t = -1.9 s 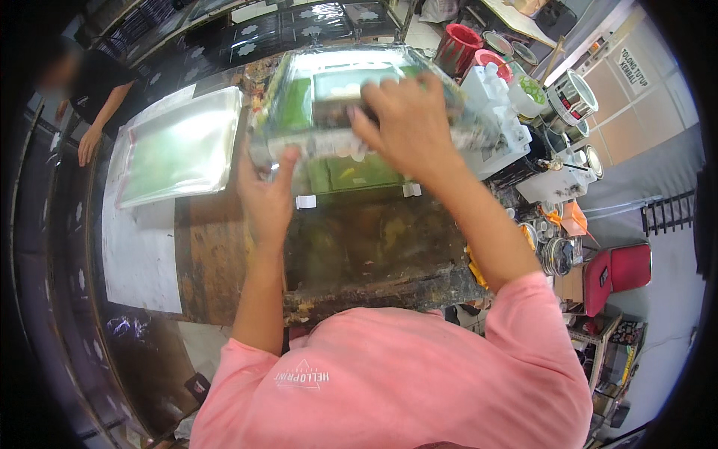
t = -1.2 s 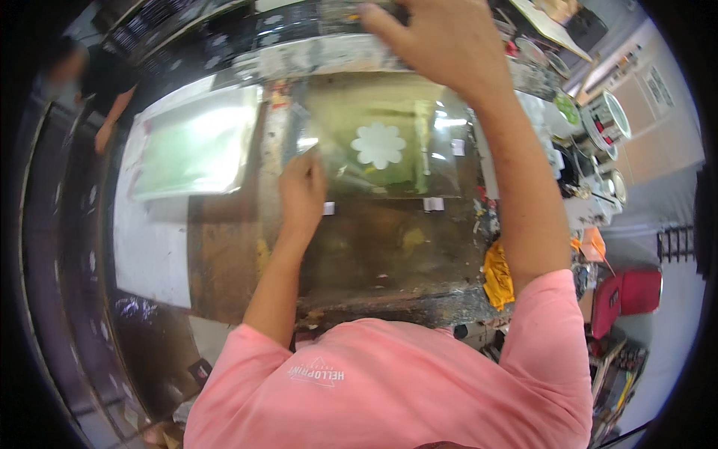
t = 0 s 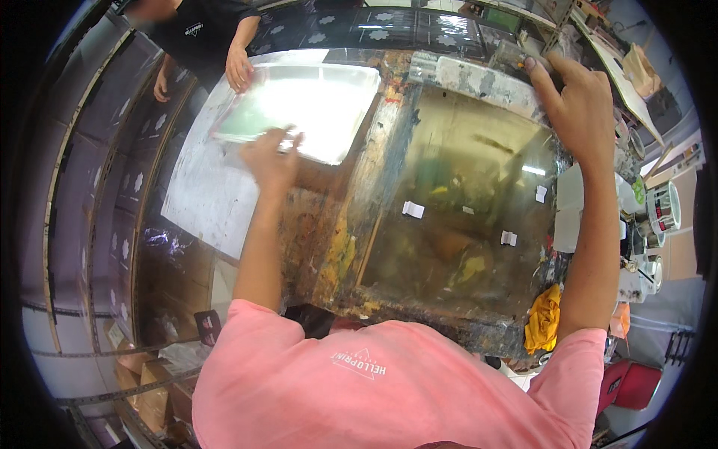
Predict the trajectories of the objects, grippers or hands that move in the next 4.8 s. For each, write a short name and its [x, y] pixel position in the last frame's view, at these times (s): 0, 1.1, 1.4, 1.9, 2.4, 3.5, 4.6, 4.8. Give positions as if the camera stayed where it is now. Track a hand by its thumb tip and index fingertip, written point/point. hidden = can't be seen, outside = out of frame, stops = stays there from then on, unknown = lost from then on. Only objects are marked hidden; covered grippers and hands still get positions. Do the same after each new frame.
screen printing frame: [503, 83] [519, 98] [525, 96] [526, 100] [496, 139] [480, 159] [532, 115] [535, 98]
wooden squeegee: [527, 65] [528, 69] [523, 90] [514, 121] [504, 149] [480, 105] [529, 85] [534, 65]
clear plastic sheet: [301, 110] [449, 158] [471, 167] [477, 172] [473, 195] [473, 195] [473, 195] [487, 170]
left hand: [293, 133]/[278, 127] [483, 244]/[477, 194] [499, 264]/[502, 205] [502, 267]/[509, 207] [445, 171]/[406, 127] [423, 238]/[394, 179] [396, 180]/[375, 155] [400, 190]/[389, 181]
right hand: [531, 64]/[552, 71] [525, 65]/[545, 81] [528, 62]/[545, 79] [528, 62]/[548, 82] [497, 153]/[515, 143] [472, 107]/[482, 106] [521, 81]/[541, 91] [529, 61]/[545, 77]

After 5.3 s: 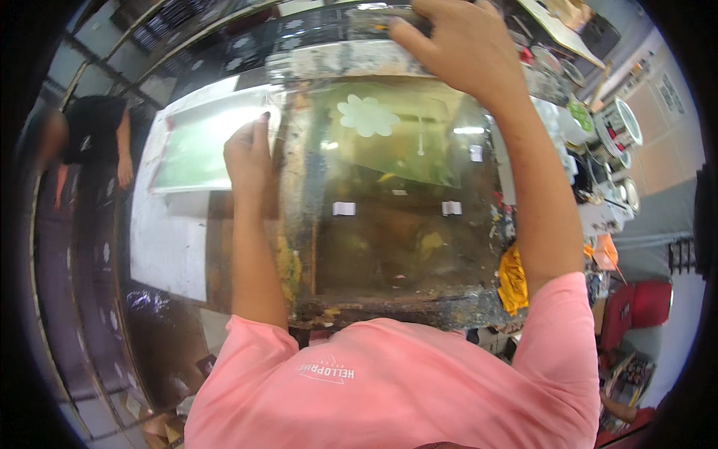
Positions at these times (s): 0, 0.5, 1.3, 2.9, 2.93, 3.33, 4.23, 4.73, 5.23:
screen printing frame: [409, 56] [388, 55] [387, 61] [421, 88] [419, 99] [400, 133] [404, 134] [416, 104] [409, 76]
wooden squeegee: [404, 22] [407, 27] [410, 32] [414, 58] [415, 71] [408, 160] [415, 180] [420, 87] [416, 137]
clear plastic sheet: [366, 119] [215, 130] [133, 204] hidden hidden hidden hidden hidden hidden
clear plastic sheet: hidden hidden [216, 143] [398, 160] stops
left hand: [261, 118]/[267, 118] [158, 161]/[164, 168] [223, 153]/[220, 158] [405, 170]/[372, 140] [380, 160]/[349, 133] [366, 224]/[322, 183] [366, 224]/[321, 182] [376, 169]/[320, 131] [443, 236]/[424, 185]
right hand: [399, 25]/[429, 25] [408, 28]/[432, 20] [401, 36]/[426, 25] [400, 58]/[425, 41] [399, 74]/[420, 44] [413, 167]/[408, 152] [405, 185]/[416, 171] [405, 94]/[428, 77] [402, 33]/[439, 45]

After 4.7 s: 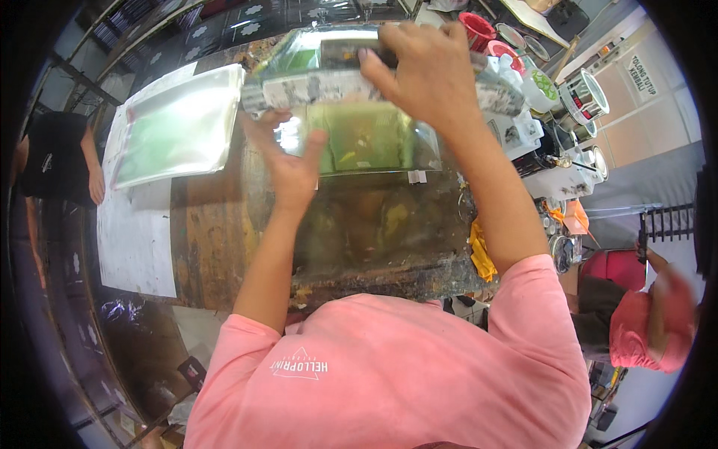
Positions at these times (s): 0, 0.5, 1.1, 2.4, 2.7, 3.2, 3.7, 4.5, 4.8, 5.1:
screen printing frame: [376, 70] [369, 43] [361, 108] [364, 112] [366, 109] [375, 53] [378, 28] [348, 29] stops
wooden squeegee: [379, 54] [376, 104] [373, 149] [364, 97] [374, 160] [371, 26] outside stops
clear plastic sheet: [357, 135] [357, 128] hidden hidden hidden [362, 115] [372, 106] [159, 133] [103, 167] [72, 226]
left hand: [337, 139]/[279, 106] [409, 205]/[386, 156] [328, 190]/[292, 161] [326, 204]/[282, 166] [323, 192]/[280, 159] [287, 156]/[253, 140] [292, 145]/[291, 150] [111, 179]/[112, 180] [134, 175]/[115, 168] [199, 160]/[190, 143]
right hand: [365, 60]/[387, 44] [362, 1]/[399, 13] [369, 158]/[375, 144] [351, 105]/[364, 96] [363, 164]/[378, 149] [358, 28]/[390, 26] outside/[392, 5] [368, 0]/outside stops

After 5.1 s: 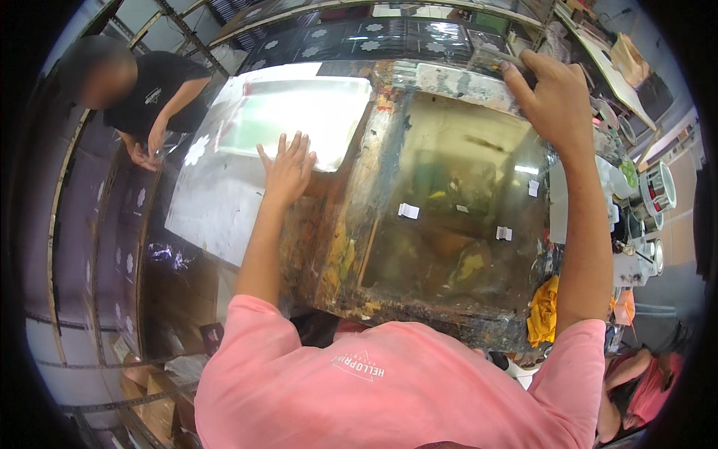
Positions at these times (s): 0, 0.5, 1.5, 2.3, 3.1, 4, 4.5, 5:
screen printing frame: [485, 85] [504, 91] [500, 87] [485, 130] [469, 162] [475, 158] [503, 132] [513, 89]
wooden squeegee: [507, 65] [512, 58] hidden [502, 119] [469, 174] [472, 195] [503, 116] [509, 60]
clear plastic sheet: [294, 119] [325, 115] [468, 170] [473, 178] [473, 178] [473, 178] [473, 178] [469, 169]
left hand: [310, 153]/[304, 135] [354, 136]/[351, 131] [504, 257]/[496, 201] [445, 153]/[421, 134] [418, 240]/[392, 192] [419, 232]/[388, 184] [418, 154]/[383, 121] [401, 183]/[392, 190]
right hand: [508, 66]/[525, 66] [503, 62]/[523, 59] [503, 49]/[525, 67] [494, 119]/[514, 113] [459, 185]/[469, 175] [458, 199]/[473, 188] [491, 114]/[512, 111] [505, 50]/[525, 67]

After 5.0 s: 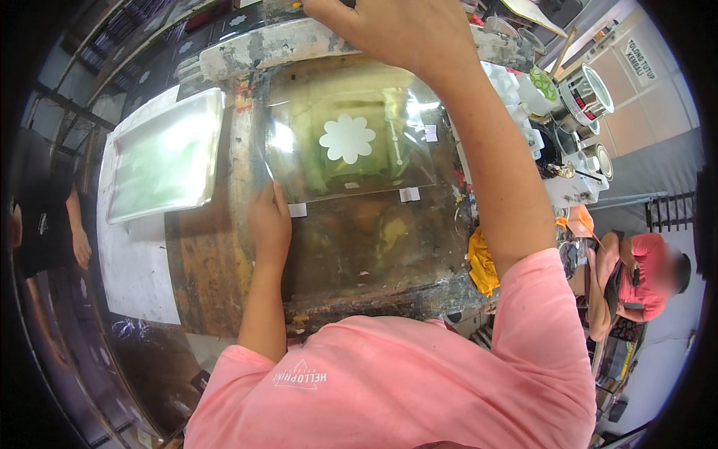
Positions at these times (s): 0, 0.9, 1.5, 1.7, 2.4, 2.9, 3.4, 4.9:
screen printing frame: [348, 36] [314, 35] [319, 39] [315, 45] [330, 37] [337, 41] [327, 42] [350, 127]
wooden squeegee: [331, 4] [332, 4] [336, 5] [333, 6] outside hidden hidden [351, 116]
clear plastic sheet: [347, 139] [161, 150] [108, 250] [108, 250] [108, 250] [108, 250] hidden hidden
clear plastic sheet: hidden hidden [164, 164] [163, 162] [205, 145] [342, 133] [345, 138] hidden
left hand: [280, 182]/[276, 191] [110, 195]/[116, 202] [188, 185]/[179, 165] [186, 186]/[181, 170] [249, 159]/[250, 150] [423, 210]/[395, 151] [429, 214]/[401, 158] [322, 232]/[276, 192]
right hand: outside/[361, 3] [330, 3]/[372, 1] [334, 5]/[377, 4] [329, 8]/outside [318, 2]/outside outside/[364, 6] outside/[360, 2] [339, 129]/[345, 114]

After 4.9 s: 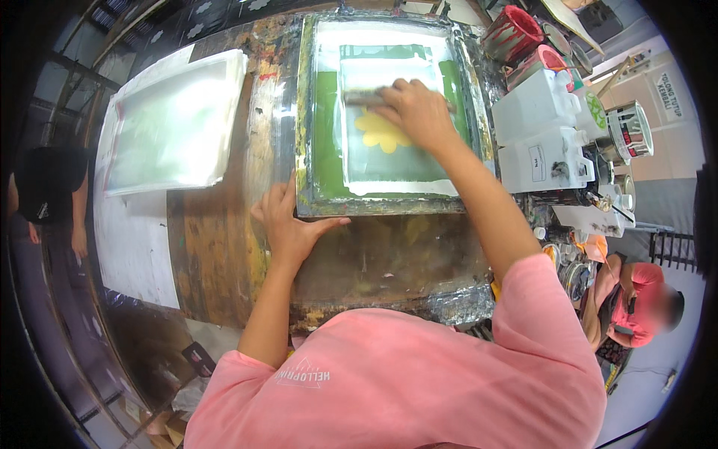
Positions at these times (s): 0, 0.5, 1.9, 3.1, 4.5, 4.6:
screen printing frame: [390, 112] [391, 111] [431, 34] [389, 7] [402, 28] [425, 25]
wooden squeegee: [390, 100] [383, 61] outside outside outside outside
clear plastic sheet: hidden hidden [392, 129] [178, 157] [118, 374] [118, 374]
clear plastic sheet: hidden hidden hidden hidden [235, 131] [322, 121]
left hand: [345, 223]/[298, 174] [347, 220]/[291, 167] [305, 169]/[295, 161] [119, 179]/[124, 176] [306, 147]/[297, 137] [394, 175]/[367, 141]
right hand: [376, 113]/[383, 97] [373, 69]/[385, 59] outside/[457, 5] outside outside outside

